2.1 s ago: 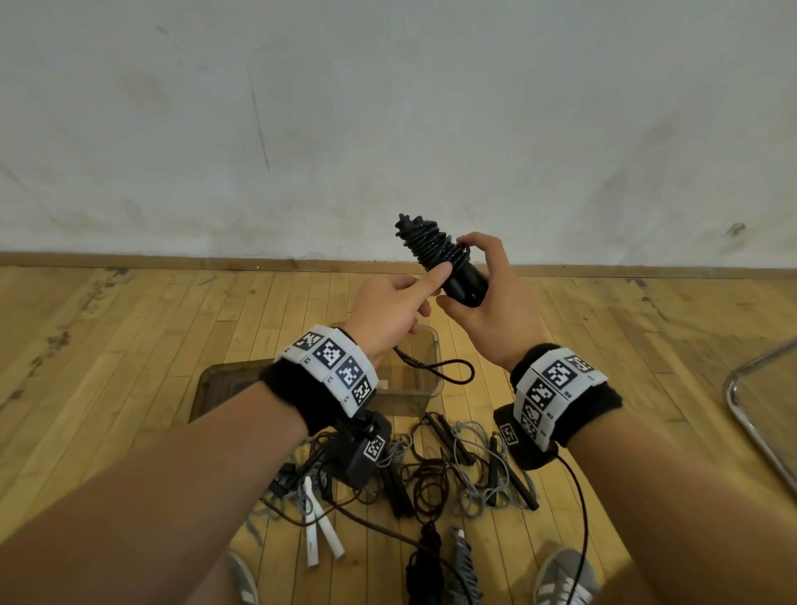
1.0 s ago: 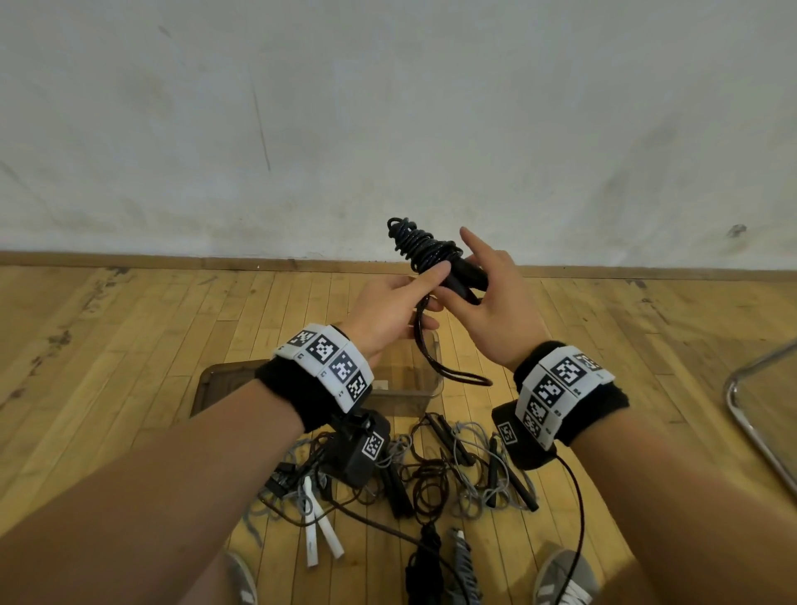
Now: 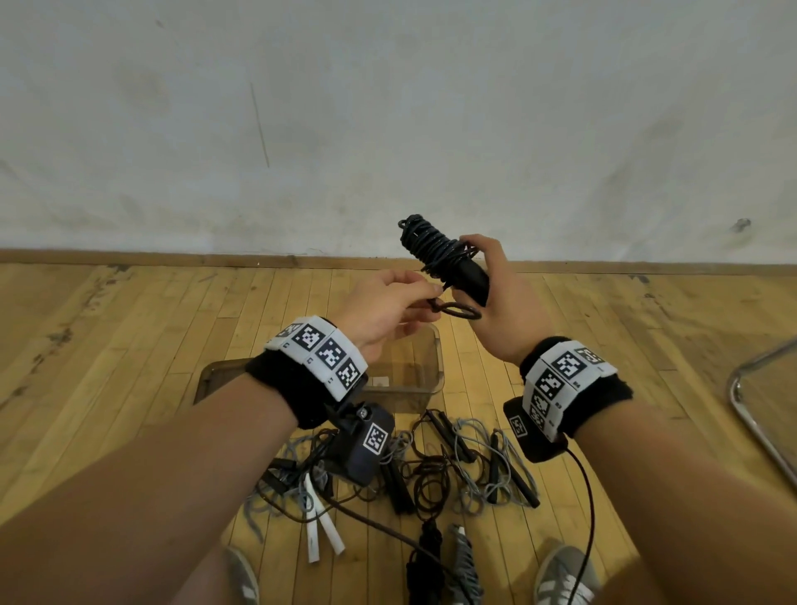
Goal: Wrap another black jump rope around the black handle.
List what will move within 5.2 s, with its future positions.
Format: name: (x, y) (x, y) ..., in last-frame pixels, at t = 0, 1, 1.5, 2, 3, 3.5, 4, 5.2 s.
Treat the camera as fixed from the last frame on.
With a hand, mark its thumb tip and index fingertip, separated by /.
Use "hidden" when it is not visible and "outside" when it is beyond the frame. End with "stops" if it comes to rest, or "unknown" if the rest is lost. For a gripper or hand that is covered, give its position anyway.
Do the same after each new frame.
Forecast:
black jump rope with black handles: (445, 258) (430, 257) (443, 257) (446, 263) (442, 265) (442, 274) (445, 271) (441, 279)
left hand: (438, 286)/(429, 281) (435, 256)/(438, 269) (425, 266)/(426, 278) (432, 265)/(434, 270) (436, 273)/(444, 263) (432, 274)/(434, 273) (428, 276)/(431, 276) (433, 294)/(427, 286)
right hand: (460, 293)/(464, 240) (427, 302)/(461, 218) (439, 300)/(454, 248) (446, 302)/(459, 251) (452, 272)/(455, 252) (443, 284)/(448, 259) (451, 284)/(455, 257) (441, 281)/(440, 267)

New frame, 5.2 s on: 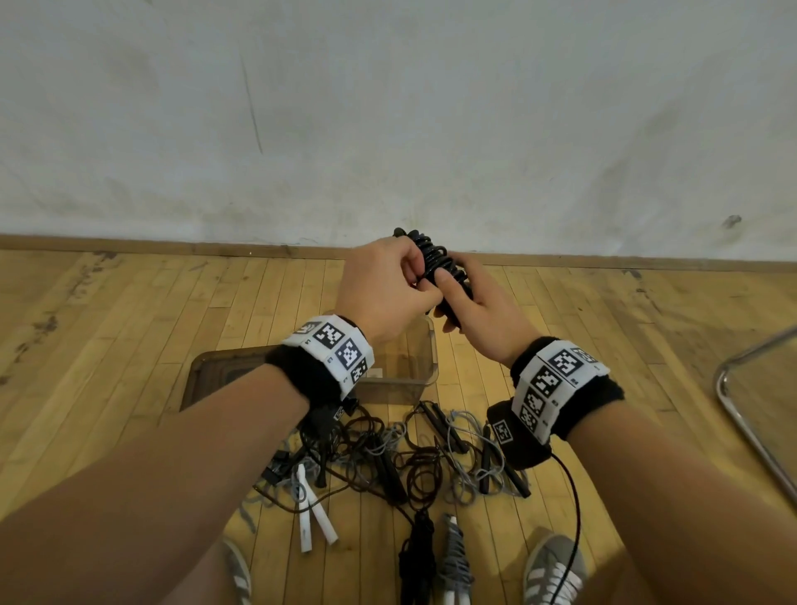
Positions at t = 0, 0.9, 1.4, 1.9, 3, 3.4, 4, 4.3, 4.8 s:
black jump rope with black handles: (438, 269) (443, 282) (444, 275) (446, 288) (453, 269) (444, 280) (416, 282) (392, 380) (377, 531)
left hand: (430, 284)/(424, 276) (433, 273)/(431, 269) (430, 272)/(434, 263) (436, 286)/(437, 274) (438, 269)/(433, 251) (433, 288)/(413, 298) (415, 264)/(387, 237) (400, 362)/(374, 330) (387, 516)/(371, 487)
right hand: (438, 271)/(437, 257) (444, 271)/(437, 265) (442, 275)/(441, 260) (449, 277)/(438, 273) (460, 267)/(459, 255) (449, 281)/(454, 261) (437, 270)/(432, 264) (405, 382)/(409, 347) (382, 540)/(387, 522)

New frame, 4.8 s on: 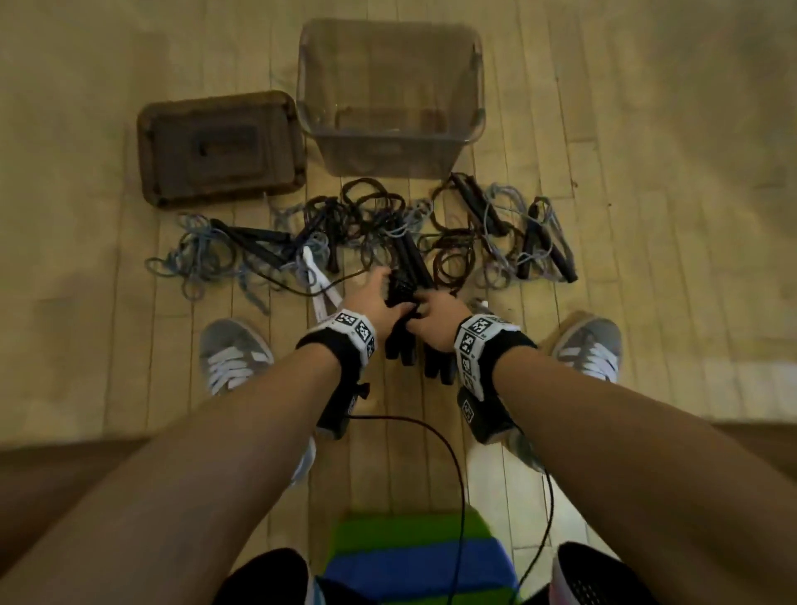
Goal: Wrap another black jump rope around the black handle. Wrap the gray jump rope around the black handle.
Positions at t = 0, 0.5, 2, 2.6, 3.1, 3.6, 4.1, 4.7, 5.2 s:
black jump rope with black handles: (401, 314) (405, 340) stops
gray jump rope with black handles: (411, 256) (411, 241) outside hidden hidden outside hidden hidden hidden
left hand: (411, 300)/(391, 271) (407, 264)/(388, 288) outside outside outside outside outside outside outside
right hand: (406, 322)/(410, 305) (422, 271)/(419, 262) outside outside outside outside outside outside outside

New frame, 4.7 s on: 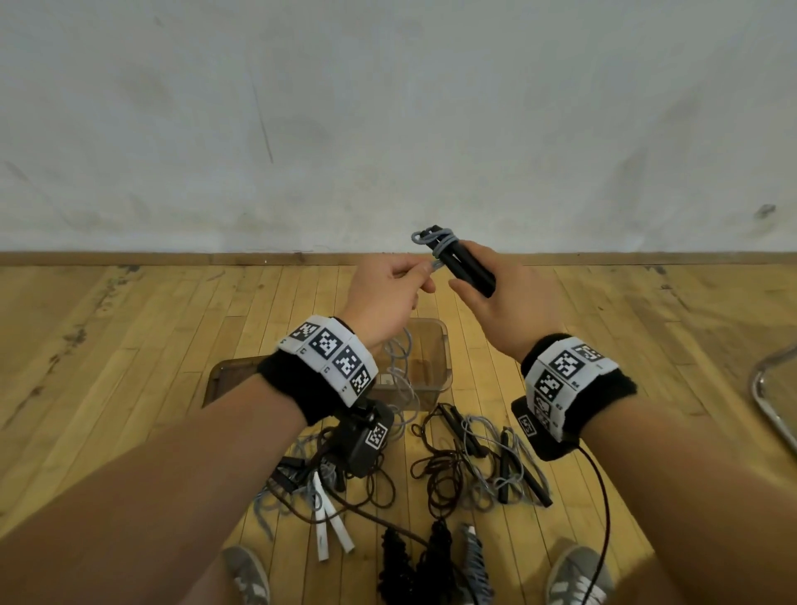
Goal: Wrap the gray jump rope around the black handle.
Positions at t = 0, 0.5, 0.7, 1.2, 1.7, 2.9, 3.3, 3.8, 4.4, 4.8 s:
gray jump rope with black handles: (458, 259) (425, 272) (425, 280) (442, 258) (448, 258) (452, 258) (457, 264) (425, 274) (450, 259) (461, 256)
left hand: (424, 260)/(440, 267) (417, 241)/(419, 278) (409, 249)/(416, 272) (408, 251)/(418, 263) (421, 255)/(432, 267) (413, 260)/(420, 281) (424, 268)/(434, 267) (412, 233)/(414, 265) (421, 245)/(436, 258) (428, 263)/(439, 266)
right hand: (454, 276)/(458, 238) (441, 299)/(427, 243) (414, 317)/(425, 243) (442, 276)/(437, 233) (454, 279)/(452, 229) (455, 284)/(458, 236) (461, 288)/(464, 241) (429, 299)/(426, 237) (451, 282)/(450, 235) (465, 282)/(471, 233)

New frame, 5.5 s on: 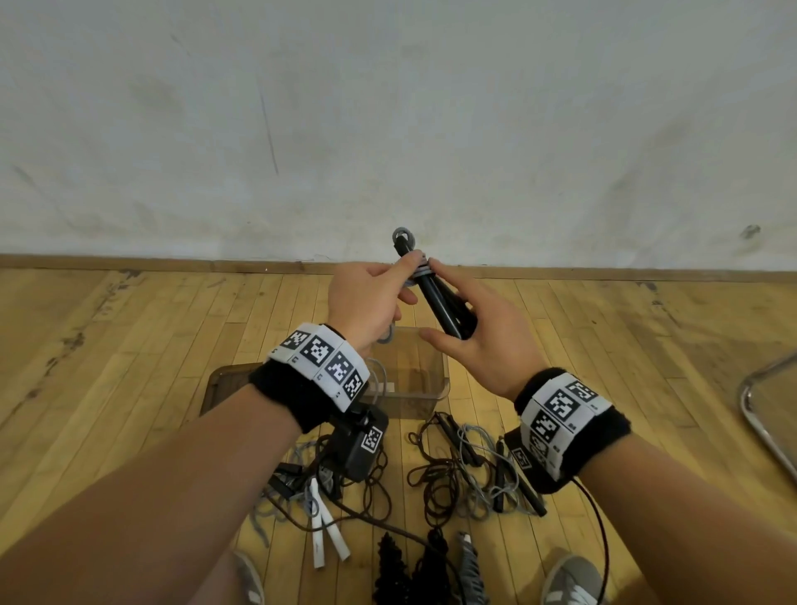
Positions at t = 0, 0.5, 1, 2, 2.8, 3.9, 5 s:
gray jump rope with black handles: (433, 287) (448, 272) (468, 262) (446, 276) (466, 251) (455, 264) (452, 263)
left hand: (413, 245)/(417, 272) (426, 262)/(439, 276) (432, 274)/(441, 275) (432, 253)/(436, 284) (436, 325)/(454, 301) (436, 260)/(440, 274) (431, 269)/(438, 280)
right hand: (420, 328)/(435, 257) (451, 297)/(449, 260) (473, 291)/(481, 241) (443, 302)/(439, 271) (467, 282)/(467, 244) (463, 289)/(468, 242) (446, 291)/(454, 255)

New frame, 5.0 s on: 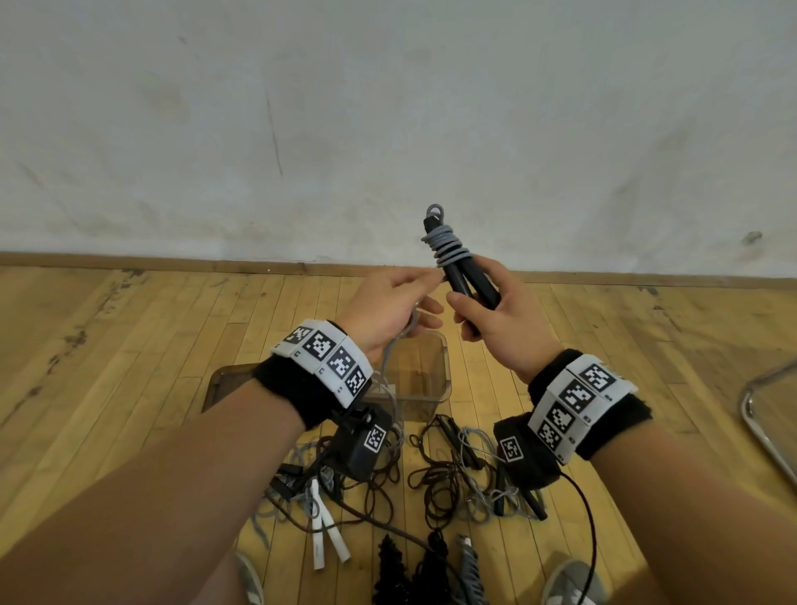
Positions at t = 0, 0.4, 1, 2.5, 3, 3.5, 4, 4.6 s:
gray jump rope with black handles: (457, 266) (471, 256) (442, 259) (449, 265) (432, 265) (451, 266) (456, 262) (429, 260)
left hand: (437, 272)/(443, 283) (440, 282)/(447, 282) (442, 252)/(441, 277) (443, 248)/(442, 270) (431, 248)/(440, 266) (437, 256)/(447, 273) (439, 266)/(440, 267) (423, 247)/(423, 263)
right hand: (451, 294)/(459, 258) (469, 289)/(480, 241) (459, 291)/(454, 247) (460, 295)/(469, 252) (448, 290)/(447, 243) (440, 303)/(450, 259) (457, 301)/(471, 243) (447, 294)/(447, 245)

